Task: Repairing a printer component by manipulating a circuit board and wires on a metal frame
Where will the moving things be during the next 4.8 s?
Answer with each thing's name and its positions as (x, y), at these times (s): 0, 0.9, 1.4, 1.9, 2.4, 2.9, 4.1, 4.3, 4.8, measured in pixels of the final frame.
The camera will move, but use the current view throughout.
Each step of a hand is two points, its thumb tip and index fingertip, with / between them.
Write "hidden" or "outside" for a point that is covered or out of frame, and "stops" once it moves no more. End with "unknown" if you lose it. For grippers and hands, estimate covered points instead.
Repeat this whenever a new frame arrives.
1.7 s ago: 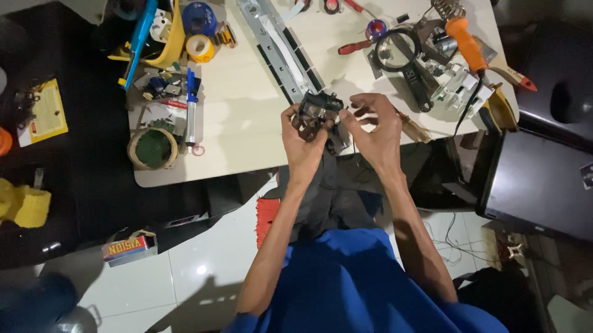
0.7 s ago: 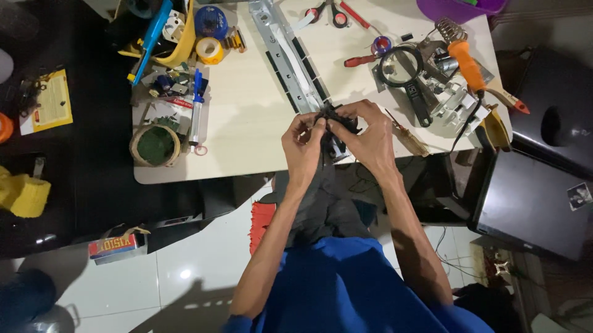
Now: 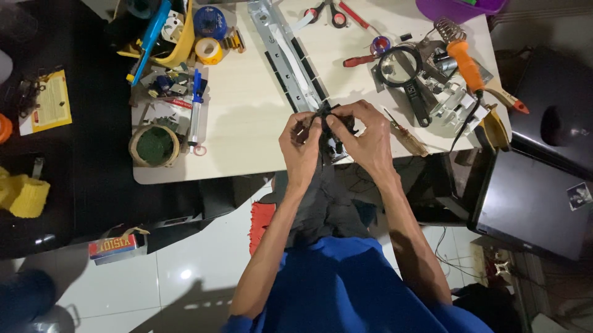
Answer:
left hand: (314, 120)/(317, 118) (318, 122)/(320, 122) (321, 122)/(321, 110) (323, 121)/(326, 112) (328, 120)/(328, 112) (331, 120)/(333, 110) (333, 126)/(330, 108) (332, 125)/(328, 107) (330, 118)/(330, 108)
right hand: (328, 118)/(332, 113) (326, 117)/(333, 116) (332, 112)/(337, 113) (338, 111)/(347, 105) (331, 113)/(334, 106) (339, 113)/(343, 107) (343, 110)/(336, 99) (344, 111)/(348, 93) (339, 117)/(346, 102)

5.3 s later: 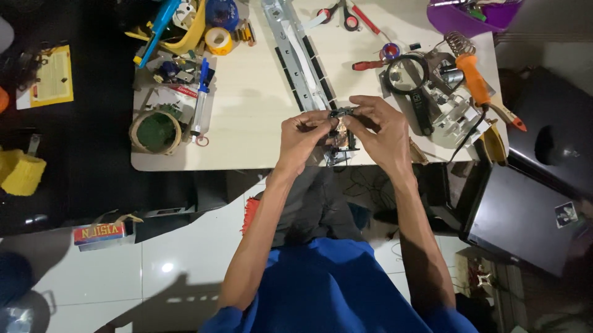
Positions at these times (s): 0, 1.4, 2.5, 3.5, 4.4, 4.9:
black printer carriage with circuit board: (342, 127) (344, 119) (338, 120) (330, 122) (325, 115) (327, 113)
left hand: (333, 123)/(330, 113) (343, 132)/(340, 122) (342, 135)/(333, 125) (340, 139)/(328, 125) (339, 130)/(326, 119) (336, 130)/(323, 116)
right hand: (345, 119)/(353, 100) (351, 122)/(358, 112) (356, 139)/(363, 127) (349, 139)/(355, 128) (346, 131)/(349, 120) (349, 131)/(356, 118)

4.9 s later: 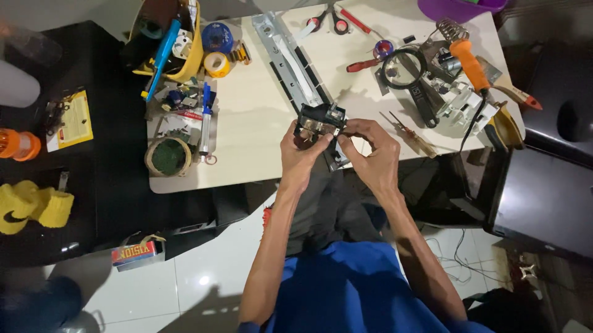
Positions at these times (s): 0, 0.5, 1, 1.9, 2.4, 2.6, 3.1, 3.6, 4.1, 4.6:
left hand: (333, 136)/(318, 124) (332, 134)/(318, 124) (325, 139)/(314, 130) (330, 134)/(317, 125) (327, 130)/(313, 120) (324, 133)/(308, 120) (325, 133)/(310, 122) (317, 128)/(313, 133) (321, 127)/(318, 132) (313, 127)/(315, 129)
right hand: (343, 136)/(348, 123) (340, 132)/(348, 123) (336, 136)/(346, 129) (340, 131)/(348, 123) (341, 130)/(345, 119) (341, 130)/(342, 119) (334, 130)/(341, 114) stops

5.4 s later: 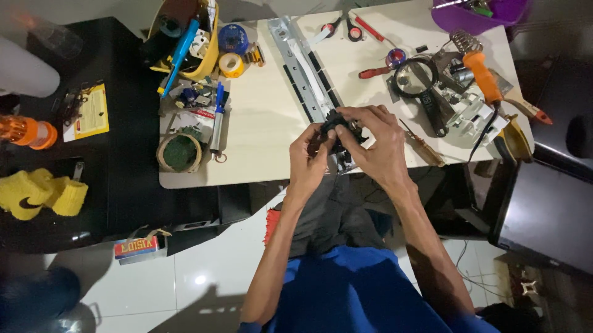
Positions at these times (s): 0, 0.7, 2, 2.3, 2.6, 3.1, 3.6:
right hand: (337, 124)/(339, 108) (342, 121)/(343, 108) (339, 134)/(345, 125) (340, 133)/(347, 124) (341, 132)/(343, 121) (348, 128)/(346, 117) (347, 132)/(344, 122)

